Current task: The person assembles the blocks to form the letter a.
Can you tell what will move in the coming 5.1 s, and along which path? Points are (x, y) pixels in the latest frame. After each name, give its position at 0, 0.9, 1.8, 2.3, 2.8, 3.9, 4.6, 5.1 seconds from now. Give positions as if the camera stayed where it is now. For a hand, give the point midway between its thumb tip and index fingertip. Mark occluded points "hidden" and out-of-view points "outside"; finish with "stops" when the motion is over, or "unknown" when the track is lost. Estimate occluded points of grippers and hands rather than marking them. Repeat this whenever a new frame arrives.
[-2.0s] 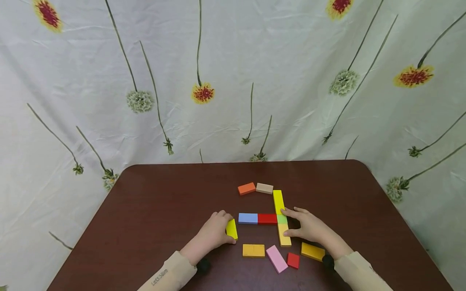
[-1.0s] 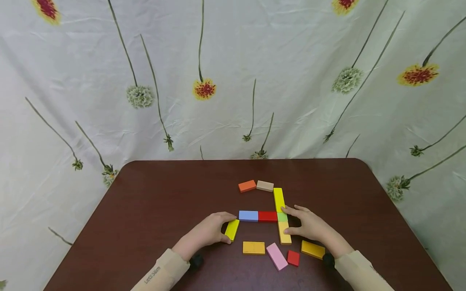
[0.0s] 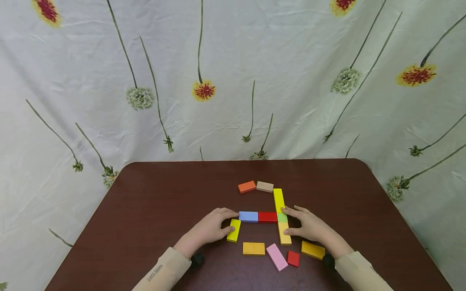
light orange rectangular block: (254, 249) (254, 249) (246, 253) (241, 252) stops
left hand: (227, 222) (242, 238) (235, 251) (230, 250) (228, 250) (225, 235) stops

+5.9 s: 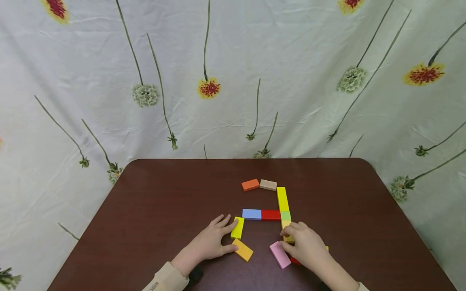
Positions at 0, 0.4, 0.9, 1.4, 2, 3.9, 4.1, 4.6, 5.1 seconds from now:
pink rectangular block: (280, 255) (278, 253) (272, 255) (261, 262) (260, 263) (264, 259) stops
small red square block: (295, 261) (295, 261) (295, 261) (295, 261) (295, 261) (295, 261) (295, 261) (296, 255) (288, 253)
right hand: (271, 241) (268, 254) (260, 258) (251, 266) (249, 266) (286, 250) (288, 254) (285, 255) (277, 255)

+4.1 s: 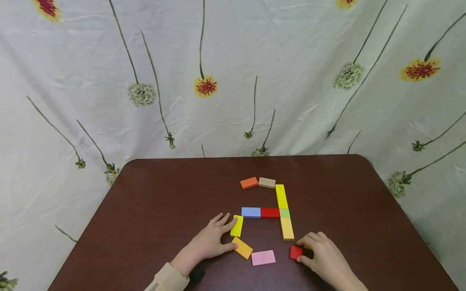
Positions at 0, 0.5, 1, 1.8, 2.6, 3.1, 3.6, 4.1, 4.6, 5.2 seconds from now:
small red square block: (296, 253) (295, 253) (287, 250) (279, 245) stops
right hand: (288, 251) (284, 253) (276, 252) (271, 250) (276, 237) (267, 246) (267, 245) (268, 245) (280, 238) (299, 247)

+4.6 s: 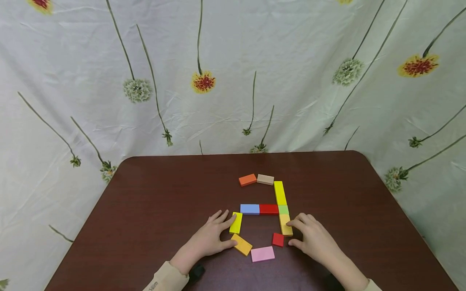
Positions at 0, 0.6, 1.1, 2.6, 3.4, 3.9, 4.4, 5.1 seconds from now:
golden yellow rectangular block: (317, 242) (313, 242) (303, 248) (290, 242) (288, 243) (290, 241) (295, 247) (297, 249)
right hand: (279, 235) (298, 243) (289, 249) (271, 240) (268, 242) (271, 240) (281, 239) (272, 220)

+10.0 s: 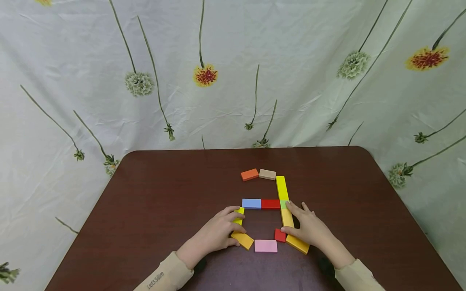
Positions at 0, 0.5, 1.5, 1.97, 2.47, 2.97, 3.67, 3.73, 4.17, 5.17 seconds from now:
left hand: (234, 238) (235, 237) (232, 218) (226, 214) stops

